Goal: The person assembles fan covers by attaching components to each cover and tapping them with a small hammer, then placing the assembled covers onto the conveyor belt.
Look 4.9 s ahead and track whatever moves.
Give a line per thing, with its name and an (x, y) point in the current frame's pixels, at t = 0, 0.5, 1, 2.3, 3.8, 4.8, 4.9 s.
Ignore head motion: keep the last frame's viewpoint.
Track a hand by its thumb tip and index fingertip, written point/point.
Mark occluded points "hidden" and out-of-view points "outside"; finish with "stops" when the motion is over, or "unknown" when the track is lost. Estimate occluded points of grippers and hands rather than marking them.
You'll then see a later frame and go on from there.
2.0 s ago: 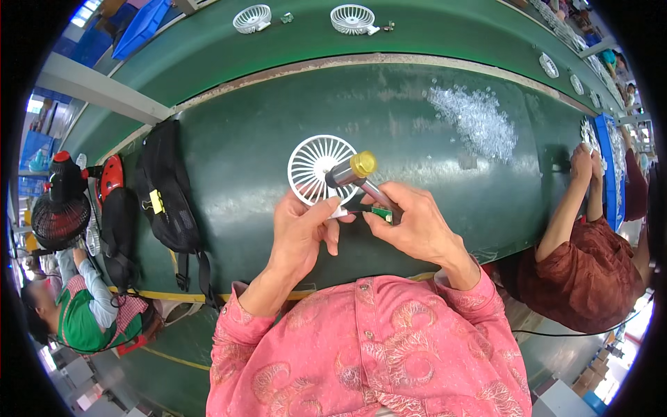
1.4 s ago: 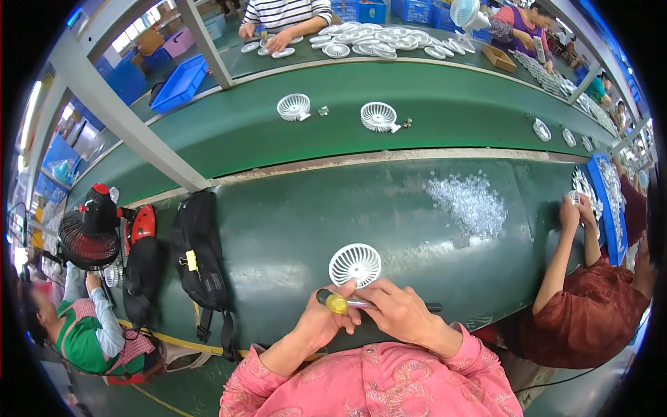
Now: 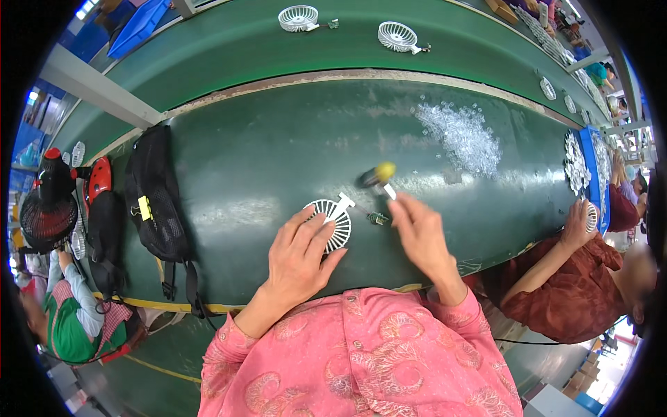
small hammer with black and yellow head: (394, 196) (423, 166) (395, 196) (383, 218) (328, 189) (326, 181) (326, 182)
white fan cover with wired circuit board: (325, 226) (324, 232) (343, 241) (333, 231) (351, 57) stops
left hand: (337, 250)/(333, 225) (337, 248)/(320, 204) (351, 261)/(339, 211) (344, 246)/(321, 197) outside outside/(542, 401) outside/(532, 410)
right hand: (393, 207)/(395, 196) (412, 169)/(420, 169) (379, 198)/(372, 205) (365, 225)/(369, 232) (307, 185)/(306, 199) (307, 179)/(308, 192) (307, 179)/(308, 193)

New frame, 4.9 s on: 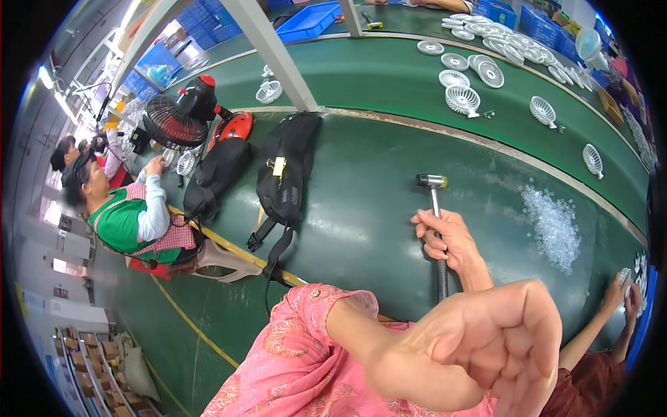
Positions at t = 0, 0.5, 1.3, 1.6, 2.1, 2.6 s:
left hand: (478, 411)/(563, 357) outside/(549, 384) (467, 413)/(556, 374) (537, 387)/(548, 379) (496, 384)/(506, 372) (460, 369)/(474, 353)

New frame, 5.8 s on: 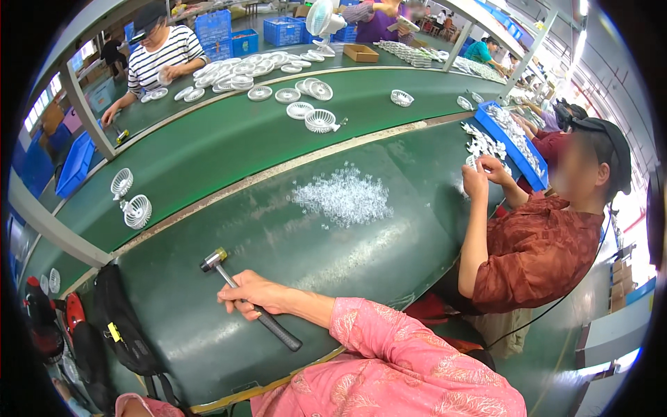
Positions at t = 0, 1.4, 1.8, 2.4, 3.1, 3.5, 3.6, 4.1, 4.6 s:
small hammer with black and yellow head: (240, 292) (239, 289) (264, 249) (295, 252) (258, 255) (264, 256) (264, 255) (259, 255) (273, 280)
white fan cover with wired circuit board: (137, 212) (137, 212) (137, 212) (181, 186) (219, 272) (236, 277) (234, 278) (232, 279) (224, 285)
right hand: (221, 293)/(226, 300) (224, 294)/(227, 301) (250, 250)/(247, 256) (269, 246)/(262, 254) (240, 264)/(242, 255) (252, 254)/(251, 268) (250, 255)/(248, 268) (239, 262)/(246, 265) (264, 277)/(257, 287)

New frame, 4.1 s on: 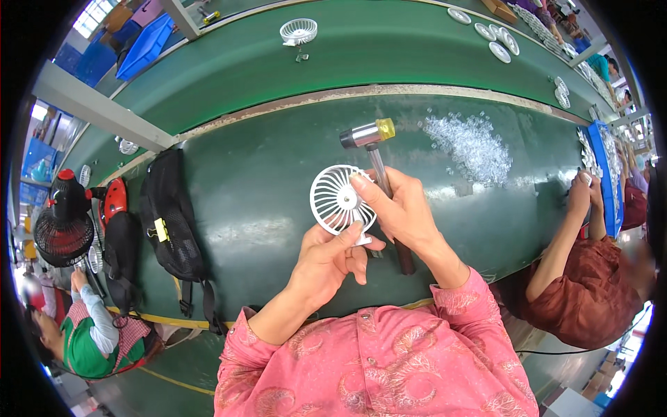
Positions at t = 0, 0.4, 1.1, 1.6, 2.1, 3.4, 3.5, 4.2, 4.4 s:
small hammer with black and yellow head: (382, 179) (390, 214) (380, 222) (363, 239) (414, 189) (457, 166) (452, 165) (407, 196) (398, 204)
white fan cover with wired circuit board: (344, 199) (329, 204) (309, 187) (326, 194) (332, 225) (327, 232) (326, 231) (344, 238) (346, 241)
left hand: (354, 223)/(366, 221) (344, 228)/(343, 213) (325, 212)/(330, 203) (340, 216)/(348, 220) (367, 247)/(358, 227) (349, 245)/(333, 212) (354, 245)/(334, 208) (366, 254)/(355, 206) (370, 255)/(359, 208)
right hand: (360, 181)/(359, 184) (386, 208)/(364, 213) (362, 236)/(365, 217) (355, 246)/(357, 232) (388, 196)/(387, 201) (449, 166)/(456, 167) (447, 165)/(452, 166) (390, 194)/(385, 206) (383, 198)/(377, 215)

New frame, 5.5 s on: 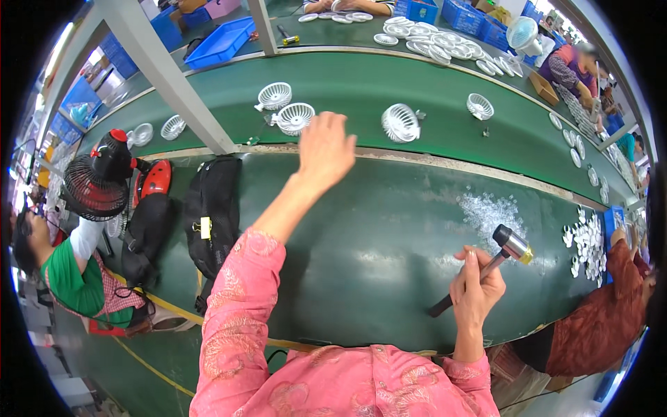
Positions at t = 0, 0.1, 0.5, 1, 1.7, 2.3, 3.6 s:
small hammer with black and yellow head: (486, 271) (476, 268) (455, 253) (442, 247) (417, 267) (416, 283) (398, 312)
white fan cover with wired circuit board: (296, 118) (294, 117) (312, 151) (387, 268) (369, 232) (383, 240) (409, 254)
left hand: (351, 139)/(343, 119) (317, 135)/(311, 121) (357, 155)/(345, 160) (380, 260)/(382, 244) (369, 252)/(368, 251) (367, 252)/(373, 259) (380, 293)/(357, 238)
right hand: (470, 255)/(465, 248) (463, 256)/(457, 250) (441, 246)/(431, 242) (436, 242)/(423, 249) (398, 269)/(400, 263) (397, 294)/(392, 288) (394, 306)/(395, 276)

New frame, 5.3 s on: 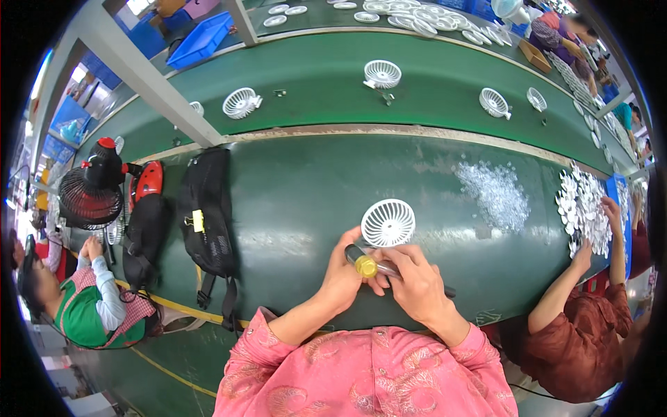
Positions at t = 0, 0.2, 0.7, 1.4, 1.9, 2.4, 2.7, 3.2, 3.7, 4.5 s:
small hammer with black and yellow head: (390, 271) (432, 239) (434, 226) (480, 222) (473, 221) (440, 236) stops
white fan cover with wired circuit board: (388, 224) (386, 238) (381, 240) (373, 246) (378, 248) (393, 261) stops
left hand: (375, 250)/(363, 225) (374, 258)/(367, 227) (387, 265)/(395, 247) (379, 271)/(378, 243) (385, 266)/(377, 223) (397, 281)/(396, 232) (399, 280)/(396, 231) (400, 277)/(394, 230) stops
right hand: (390, 269)/(387, 253) (406, 247)/(406, 244) (426, 231)/(432, 223) (470, 213)/(473, 217) (455, 219)/(456, 222) (426, 231)/(419, 240) (425, 229)/(417, 238) (425, 229)/(413, 239) (428, 232)/(416, 236) (424, 233)/(414, 232)

